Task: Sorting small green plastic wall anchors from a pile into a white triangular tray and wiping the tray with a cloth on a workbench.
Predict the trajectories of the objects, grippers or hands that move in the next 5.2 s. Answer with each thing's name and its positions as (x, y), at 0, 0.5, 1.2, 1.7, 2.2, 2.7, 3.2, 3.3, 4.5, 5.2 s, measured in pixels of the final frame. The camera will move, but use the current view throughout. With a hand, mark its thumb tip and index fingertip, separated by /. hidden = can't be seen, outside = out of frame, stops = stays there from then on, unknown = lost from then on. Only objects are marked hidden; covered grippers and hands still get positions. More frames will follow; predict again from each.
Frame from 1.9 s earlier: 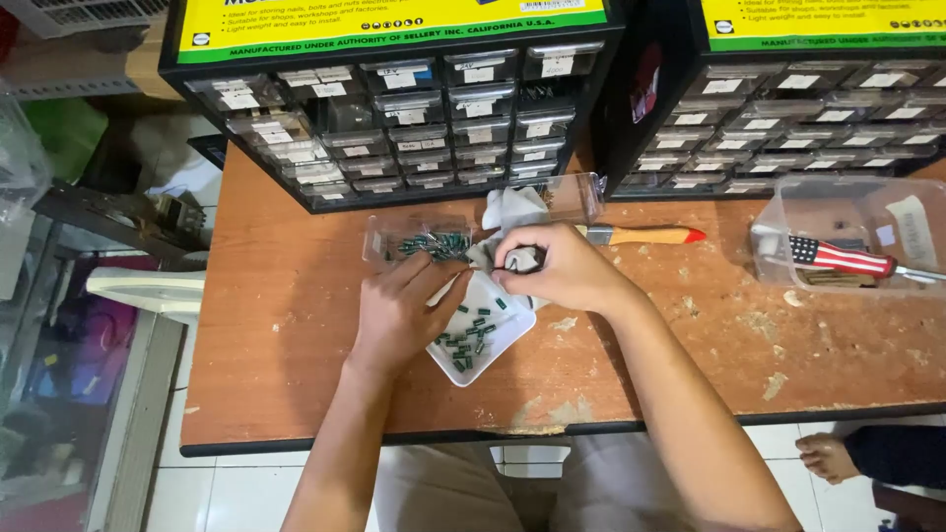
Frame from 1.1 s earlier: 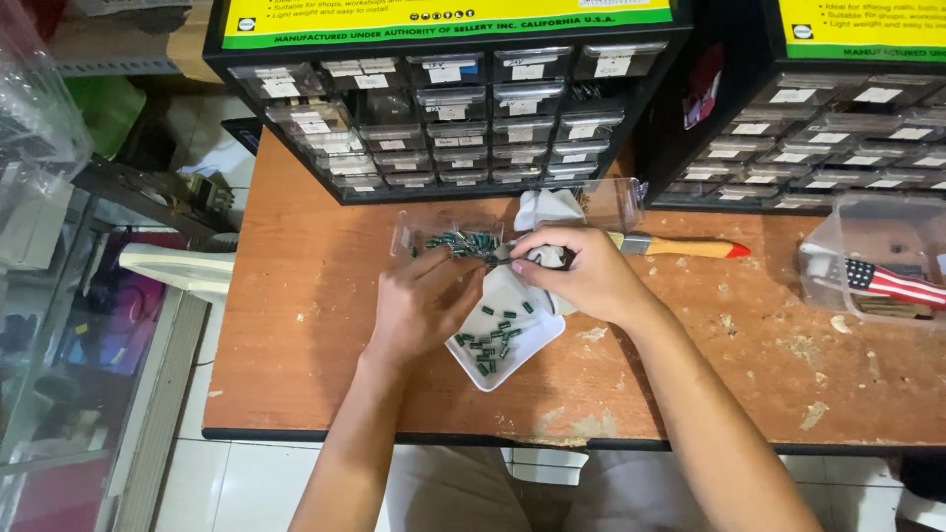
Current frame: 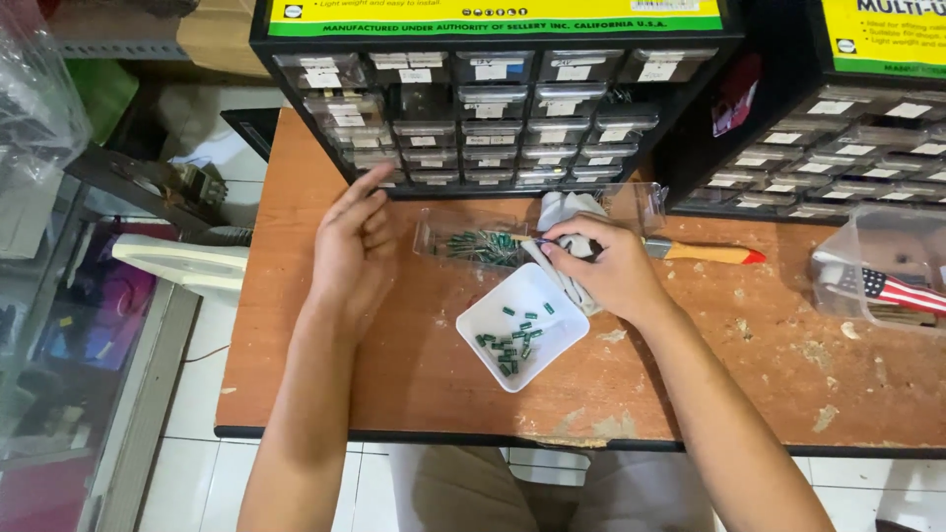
light grey cloth: (569, 251) (566, 251) (573, 253) (586, 254) (589, 255) (599, 270) (664, 310) (686, 319) (783, 274) (807, 265)
small clear labelled drawer: hidden hidden (379, 178) (379, 181) (380, 186) (387, 181) (433, 191) stops
small tan capacitor: (522, 238) (523, 235) (534, 220) (597, 174) (601, 171) (629, 222) (695, 275) (703, 289) hidden hidden
left hand: (378, 197)/(386, 164) (381, 208)/(391, 177) (387, 207)/(397, 177) (380, 209)/(389, 181) (383, 215)/(394, 195) (387, 219)/(388, 190) (656, 283)/(662, 258) (689, 287)/(695, 276) (648, 245)/(655, 239) (644, 245)/(652, 234)
right hand: (545, 252)/(541, 239) (545, 250)/(544, 236) (562, 231)/(564, 220) (606, 202)/(609, 191) (606, 199)/(613, 190) (633, 249)/(645, 234) (706, 299)/(721, 284) (707, 308)/(720, 295) outside outside/(936, 92)

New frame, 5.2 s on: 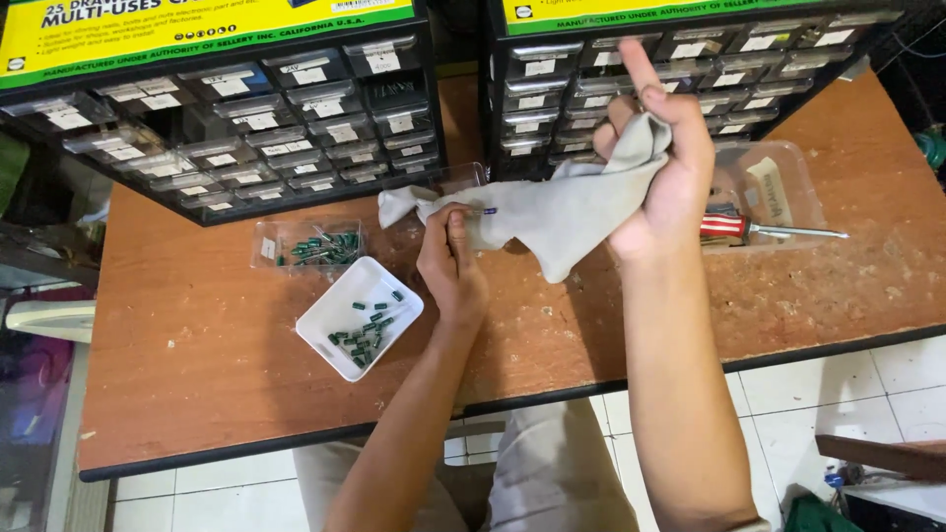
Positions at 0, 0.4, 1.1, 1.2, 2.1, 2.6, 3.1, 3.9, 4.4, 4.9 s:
light grey cloth: (565, 211) (553, 245) (618, 239) (616, 244) (612, 242) (693, 183) (740, 203) (670, 218) (666, 229) (663, 232)
clear drawer with dark capacitors: (609, 53) (625, 84) (612, 61) stops
clear drawer with wire-lead parts: (687, 47) (687, 47) (698, 77) (699, 84) (695, 76) (689, 52) stops
clear labelled parts drawer: (832, 37) (832, 37) (832, 37) (832, 37) (832, 37) (838, 33) (875, 47) (833, 34) stops
clear drawer with yellow capacitors: (729, 77) (729, 77) (729, 77) (729, 77) (729, 77) (729, 77) (729, 77) (735, 79) (746, 94) (747, 96)
right hand: (650, 98)/(622, 41) (635, 162)/(632, 108) (738, 146)/(732, 102) (730, 158)/(729, 114) (716, 153)/(719, 94) (838, 74)/(846, 98) (904, 114)/(892, 83) (768, 124)/(741, 80) (764, 153)/(754, 114) (760, 153)/(776, 164)

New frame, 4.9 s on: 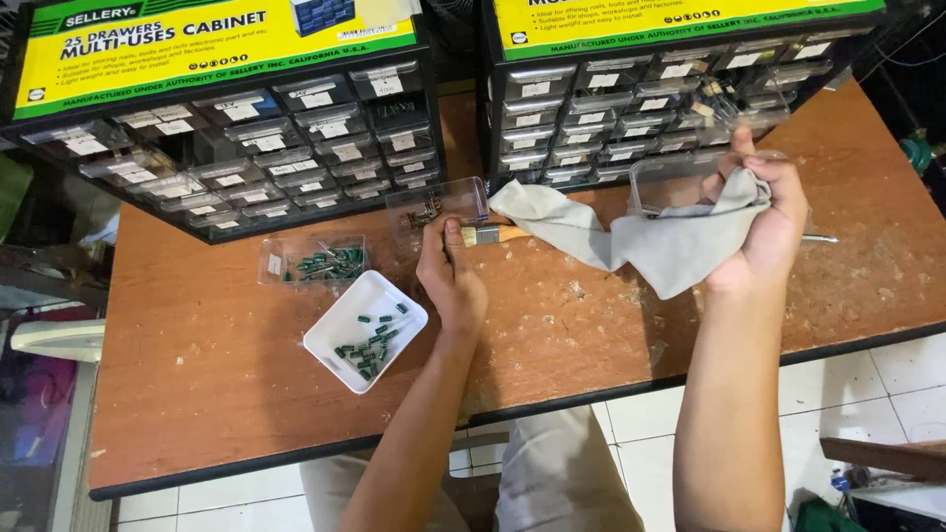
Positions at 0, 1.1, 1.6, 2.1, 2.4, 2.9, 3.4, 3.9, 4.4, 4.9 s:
light grey cloth: (658, 239) (651, 246) (650, 246) (623, 241) (617, 241) (608, 261) (561, 264) (543, 259) (530, 292) (530, 292)
clear drawer with yellow capacitors: (733, 109) (733, 123) (731, 109) (714, 95) stops
right hand: (748, 162)/(763, 173) (745, 179)/(748, 173) (740, 173)/(738, 122) (692, 168)/(685, 128) (663, 166)/(642, 125) (661, 203)/(647, 152) (553, 259)/(549, 198) (527, 250)/(532, 224) (531, 202)/(519, 164) (541, 220)/(524, 189)

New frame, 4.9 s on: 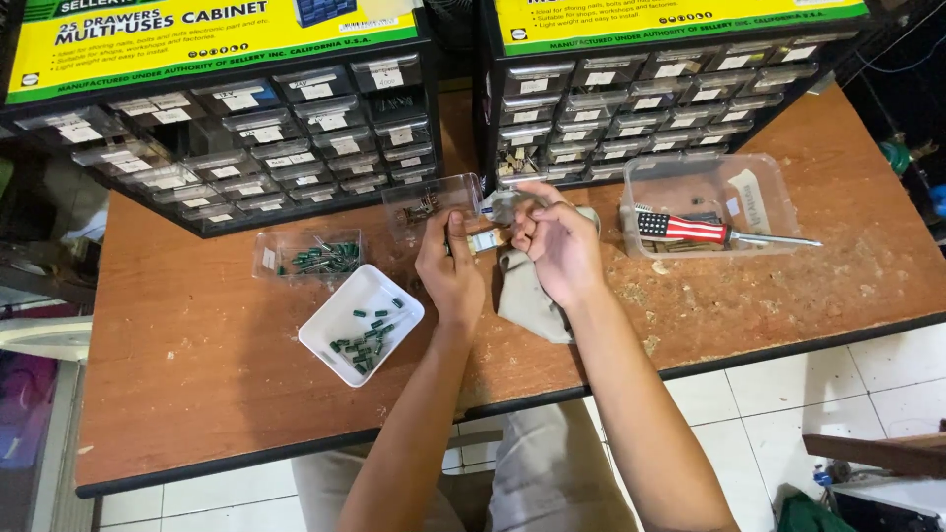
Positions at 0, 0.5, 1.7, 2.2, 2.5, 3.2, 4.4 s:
clear drawer with blue capacitors: (526, 114) (526, 114) (526, 114) (530, 118) (533, 134) stops
small blue capacitor: hidden hidden hidden hidden hidden (557, 198) (511, 227)
left hand: (451, 218)/(460, 214) (450, 217)/(462, 214) (446, 216)/(458, 213) (448, 216)/(459, 211) (448, 216)/(460, 213) (451, 219)/(463, 216) (477, 234)/(490, 226)
right hand: (536, 214)/(520, 184) (550, 190)/(535, 133) (561, 184)/(536, 112) (570, 177)/(538, 110) (562, 219)/(541, 164) (552, 221)/(540, 182) (521, 232)/(514, 217)

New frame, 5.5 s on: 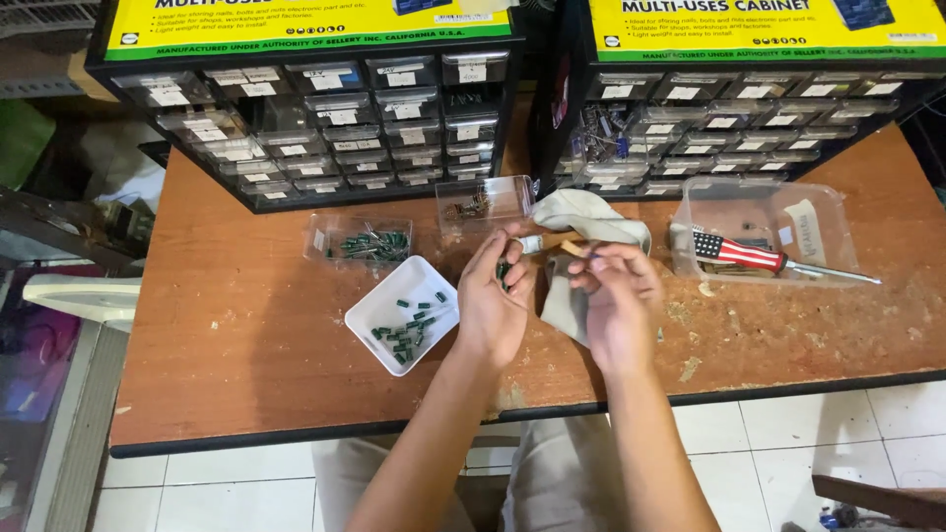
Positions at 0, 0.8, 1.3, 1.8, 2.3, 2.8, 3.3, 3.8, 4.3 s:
clear drawer with green capacitors: (702, 148) (702, 148) (702, 148) (702, 145) (712, 170) (705, 156) stops
clear drawer with blue capacitors: (608, 145) (611, 138) (605, 125) stops
clear drawer with mixed capacitors: (752, 145) (752, 145) (752, 145) (752, 145) (752, 145) (752, 145) (773, 161) (767, 169) (753, 147)
small green capacitor: (503, 273) hidden hidden hidden hidden hidden hidden hidden (545, 246)
left hand: (501, 238)/(516, 229) (595, 185)/(606, 195) (598, 128)/(603, 143) (579, 153)/(598, 135) (569, 180)/(585, 167) (569, 189)/(585, 177) (573, 216)/(585, 209) (574, 226)/(587, 223) (572, 227)/(584, 224)
right hand: (594, 261)/(597, 252) (620, 261)/(610, 238) (662, 193)/(668, 152) (728, 181)/(720, 140) (743, 223)/(739, 200) (740, 201)/(707, 171) (797, 213)/(788, 202) (795, 222)/(773, 196) (665, 259)/(682, 250)

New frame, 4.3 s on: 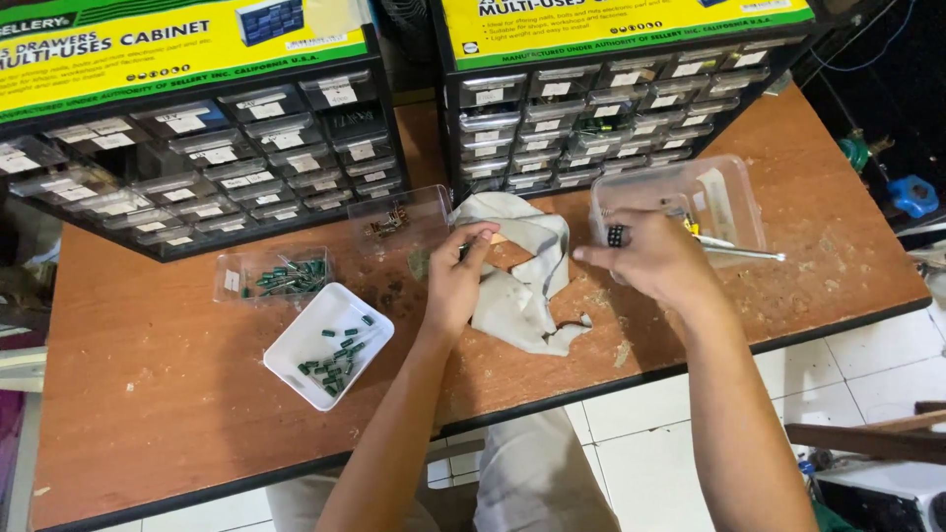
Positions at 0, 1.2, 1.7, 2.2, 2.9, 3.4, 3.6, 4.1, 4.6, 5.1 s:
clear plastic tub: (680, 211) (745, 202) stops
flag-pattern screwdriver: (658, 238) (733, 225) stops
right hand: (581, 247)/(600, 235) (623, 188)/(631, 172) (625, 197)/(636, 185) (616, 192)/(606, 165) (605, 212)/(598, 196) (586, 213)/(573, 179) (585, 203)/(558, 162) (600, 158)/(575, 103) (598, 177)/(580, 113) (521, 168)/(501, 137)

